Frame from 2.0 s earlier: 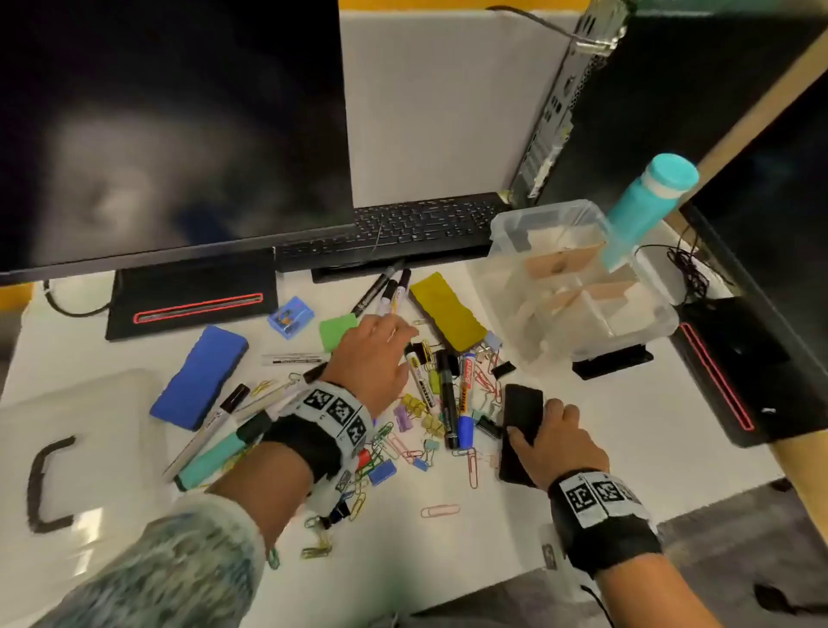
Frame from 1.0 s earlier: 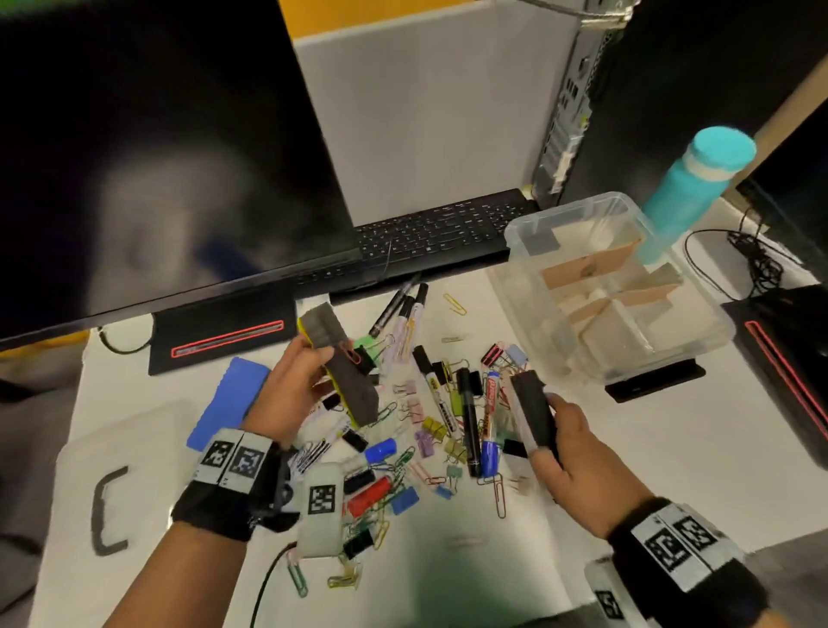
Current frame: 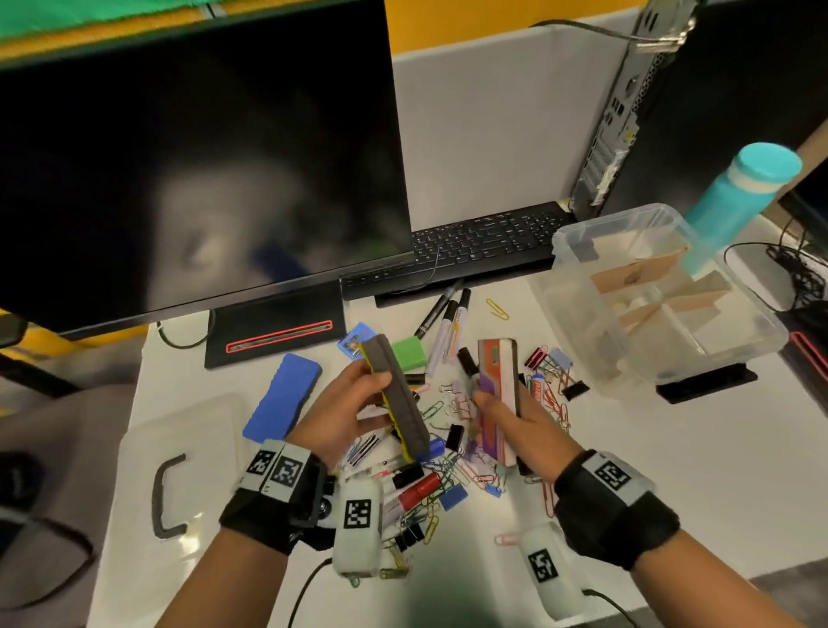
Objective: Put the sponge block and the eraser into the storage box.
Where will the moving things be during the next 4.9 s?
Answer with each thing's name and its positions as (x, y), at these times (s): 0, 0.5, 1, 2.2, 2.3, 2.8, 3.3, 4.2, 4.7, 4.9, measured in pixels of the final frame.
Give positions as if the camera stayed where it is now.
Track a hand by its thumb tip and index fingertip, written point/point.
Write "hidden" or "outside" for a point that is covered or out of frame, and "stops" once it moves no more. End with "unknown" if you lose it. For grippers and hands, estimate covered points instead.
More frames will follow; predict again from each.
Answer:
yellow sponge eraser: (395, 396) (419, 415) (464, 434) (428, 430) (439, 422) (538, 366) (596, 307) (640, 208) (638, 225) (627, 240)
black and white board eraser: (498, 399) (441, 404) (494, 426) (454, 416) (461, 405) (555, 358) (609, 307) (630, 187) (630, 206) (619, 223)
blue sponge eraser: (282, 398) (265, 404) (295, 383) (381, 421) (409, 414) (501, 373) (532, 319) (609, 235) (623, 250) (615, 262)
left hand: (388, 374)/(399, 364) (336, 347)/(325, 356) (290, 362)/(296, 363) (383, 431)/(374, 374) (417, 420)/(404, 365) (557, 320)/(528, 303) (613, 290)/(558, 252) (620, 151)/(589, 175) (618, 229)/(605, 198) (617, 257)/(605, 210)
right hand: (476, 390)/(476, 367) (401, 437)/(406, 396) (457, 455)/(458, 436) (404, 431)/(427, 385) (423, 413)/(449, 375) (554, 316)/(517, 328) (574, 380)/(572, 272) (656, 244)/(644, 174) (672, 239)/(648, 186) (659, 257)/(636, 203)

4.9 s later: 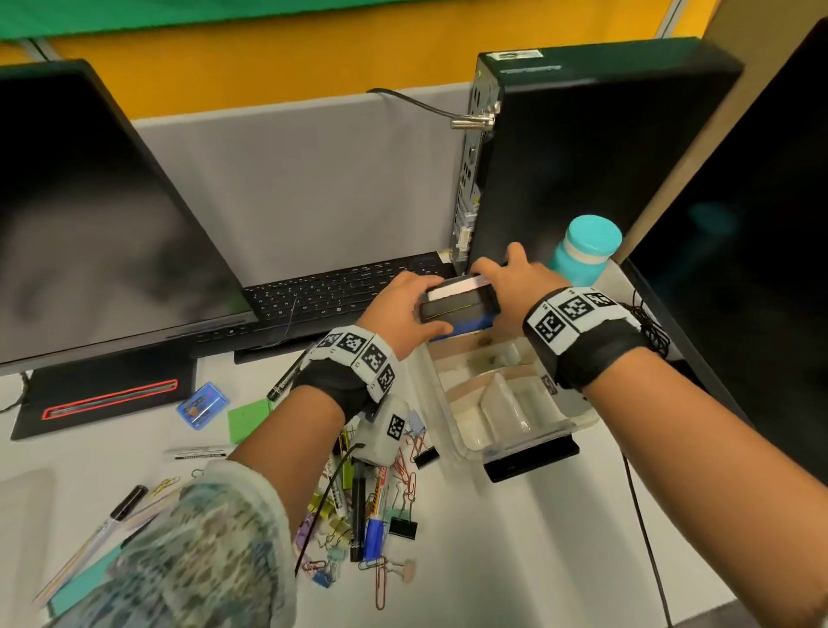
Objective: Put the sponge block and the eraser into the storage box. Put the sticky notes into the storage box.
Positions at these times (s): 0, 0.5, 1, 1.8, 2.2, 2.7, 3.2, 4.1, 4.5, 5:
black and white board eraser: (457, 289) (473, 300) hidden hidden hidden hidden hidden hidden hidden hidden
green sticky note pack: (248, 420) (248, 420) (248, 420) (248, 420) (248, 420) (248, 420) (234, 429) (445, 313) (442, 325) (443, 324)
small blue sticky note pack: (202, 405) (202, 405) (202, 405) (202, 405) (202, 405) (202, 405) (208, 402) (212, 406) (245, 427) (451, 294)
left hand: (450, 325)/(444, 276) (437, 318)/(438, 305) (445, 336)/(423, 361) (432, 328)/(430, 279) (431, 327)/(431, 281) (278, 449)/(285, 407) (196, 421)/(198, 386) (206, 428)/(202, 381) (244, 447)/(238, 391) (456, 316)/(444, 244)
right hand: (496, 324)/(475, 268) (476, 307)/(485, 297) (473, 307)/(481, 316) (469, 315)/(474, 306) (476, 313)/(479, 310) (390, 345)/(388, 324) (250, 454)/(236, 414) (419, 319)/(467, 293) (430, 325)/(454, 299) (445, 285)/(449, 290)

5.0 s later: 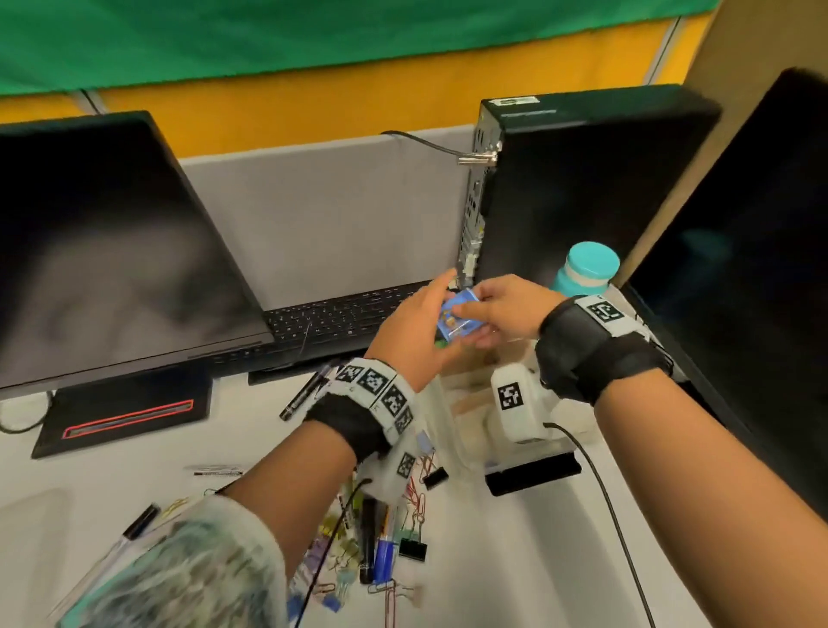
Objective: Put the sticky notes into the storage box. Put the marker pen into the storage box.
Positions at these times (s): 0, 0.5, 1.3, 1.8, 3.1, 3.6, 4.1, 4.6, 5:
small blue sticky note pack: (459, 315) (497, 319) (481, 338) stops
dark gray marker: (305, 394) (305, 394) (305, 394) (323, 371) (246, 434) (281, 450) (400, 358) (490, 343) (465, 389)
pair of slim white markers: (321, 406) (321, 406) (321, 406) (321, 406) (372, 346) (480, 365) hidden hidden hidden
left hand: (465, 335)/(453, 268) (446, 356)/(425, 317) (374, 393)/(373, 358) (311, 394)/(309, 381) (235, 450)/(243, 440) (274, 465)/(281, 454) (403, 377)/(408, 333) (460, 420)/(445, 370) (462, 421)/(444, 373)
right hand: (454, 307)/(457, 311) (504, 322)/(516, 316) (478, 308)/(483, 306) (354, 411)/(355, 415) (387, 366)/(382, 354) (489, 370)/(486, 361) (404, 364)/(393, 341) (495, 356)/(490, 339) (468, 384)/(457, 367)

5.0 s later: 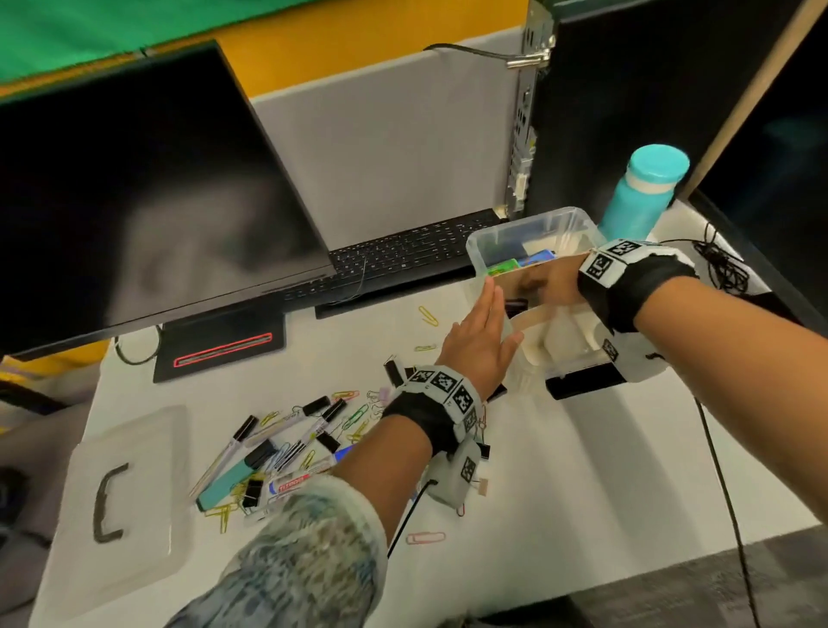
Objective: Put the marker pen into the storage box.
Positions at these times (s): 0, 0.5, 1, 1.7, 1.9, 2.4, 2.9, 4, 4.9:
thick black marker: (434, 424) (434, 424) (430, 412) (425, 395) (420, 376) (528, 267) hidden hidden hidden
white marker with black cap: (405, 394) (405, 394) (405, 394) (426, 394) (430, 384) (537, 255) hidden hidden hidden
slim white marker with black cap: (290, 414) (290, 414) (290, 414) (320, 406) (319, 404) (295, 394) (307, 399) (586, 242) (536, 302)
white pen marker with black cap: (318, 430) (318, 430) (318, 430) (326, 418) (324, 414) (304, 398) (315, 403) (569, 254) (467, 269)
left hand: (519, 332)/(499, 290) (336, 419)/(343, 394) (290, 414)/(293, 398) (329, 415)/(321, 408) (324, 414)/(319, 406) (303, 400)/(303, 387) (322, 399)/(325, 386) (580, 258)/(588, 236) (467, 270)/(452, 248)
right hand: (523, 301)/(511, 288) (454, 321)/(448, 322) (389, 409)/(410, 389) (417, 422)/(440, 413) (413, 399)/(429, 403) (543, 270)/(545, 257) (551, 272)/(546, 270) (626, 295)/(633, 271) (562, 279)/(554, 263)

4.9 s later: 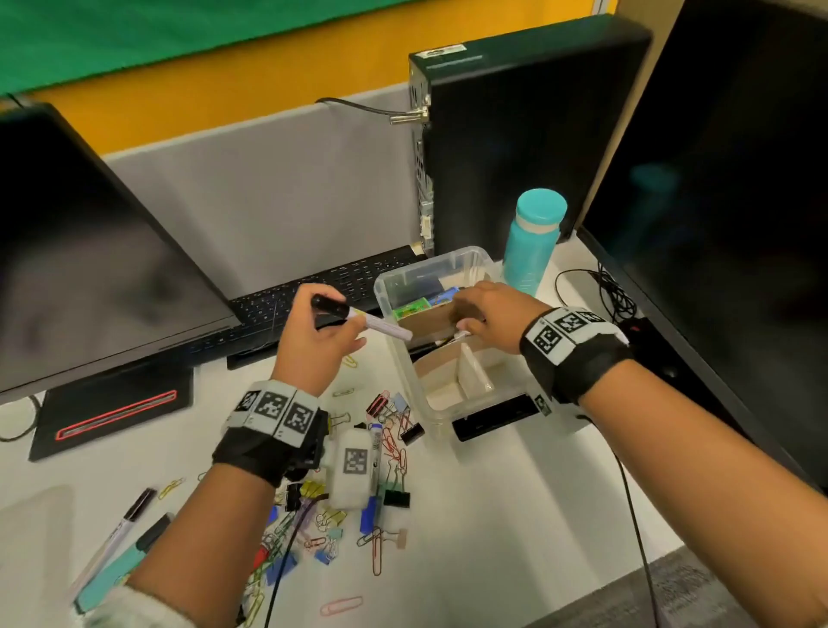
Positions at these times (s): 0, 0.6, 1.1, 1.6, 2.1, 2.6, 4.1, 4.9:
white pen marker with black cap: (362, 319) (480, 323) (455, 331) (449, 327) (452, 328) (452, 320) hidden hidden
whiteboard marker with blue cap: (370, 502) (370, 502) (370, 502) hidden hidden hidden (354, 492) (226, 529)
whiteboard marker with blue cap: (203, 550) (203, 550) (203, 550) (203, 550) (203, 550) (203, 550) (203, 550) (183, 568)
teal highlighter: (122, 566) (122, 566) (122, 566) (122, 566) (122, 566) (122, 566) (122, 566) (148, 544)
long white marker with black cap: (114, 539) (114, 539) (114, 539) (114, 539) (114, 539) (114, 539) (116, 533) (129, 529)
left hand: (362, 319)/(344, 299) (461, 314)/(436, 320) (374, 334)/(389, 311) (421, 362)/(427, 338) (420, 363)/(425, 346) (422, 362)/(425, 345) (98, 549)/(107, 528) (137, 545)/(130, 532)
right hand: (461, 319)/(456, 303) (524, 331)/(525, 305) (488, 321)/(481, 299) (469, 326)/(458, 317) (471, 329)/(449, 317) (466, 314)/(460, 313) (361, 472)/(343, 462) (221, 540)/(220, 514)

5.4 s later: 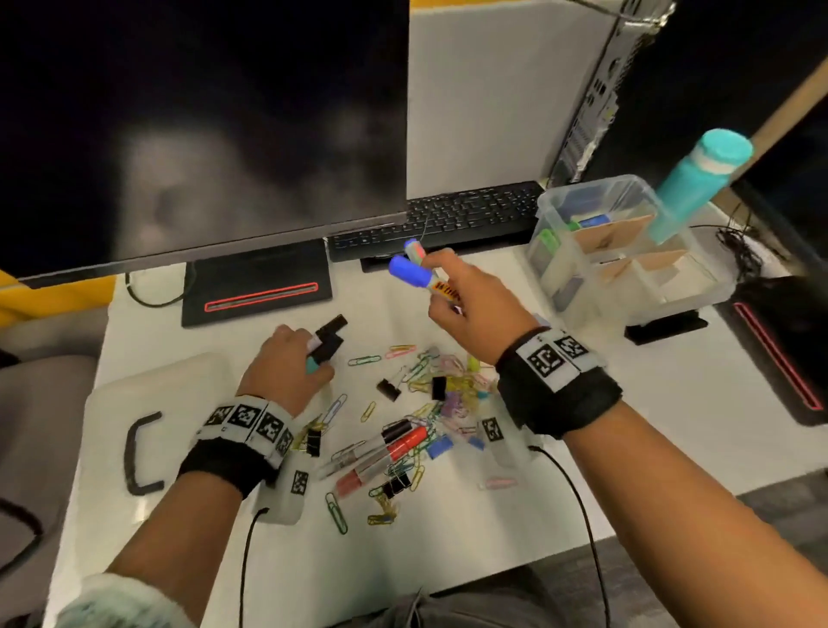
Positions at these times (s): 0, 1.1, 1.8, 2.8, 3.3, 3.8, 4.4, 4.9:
whiteboard marker with blue cap: (433, 282) (608, 262) (614, 259) hidden hidden hidden hidden hidden
teal highlighter: (314, 359) (484, 330) (627, 223) hidden hidden hidden hidden hidden
long white marker with black cap: (312, 341) (458, 305) (545, 244) (636, 249) (612, 257) (612, 257) (612, 257) hidden
marker with red cap: (382, 461) (382, 461) (382, 461) (382, 461) (382, 461) (371, 466) (436, 349) (631, 215)
whiteboard marker with black cap: (366, 448) (366, 448) (366, 448) (366, 448) (366, 448) (362, 450) (345, 378) (386, 370)
left hand: (331, 360)/(315, 354) (484, 323)/(474, 300) (550, 244)/(556, 223) (641, 237)/(614, 222) (391, 382)/(397, 376) (351, 452)/(345, 439) (353, 396)/(345, 340) (393, 373)/(385, 328)
right hand: (437, 298)/(425, 267) (625, 231)/(607, 233) (648, 237)/(622, 220) (686, 260)/(692, 234) (649, 271)/(644, 240) (420, 454)/(403, 436) (444, 331)/(442, 327) (634, 224)/(625, 215)

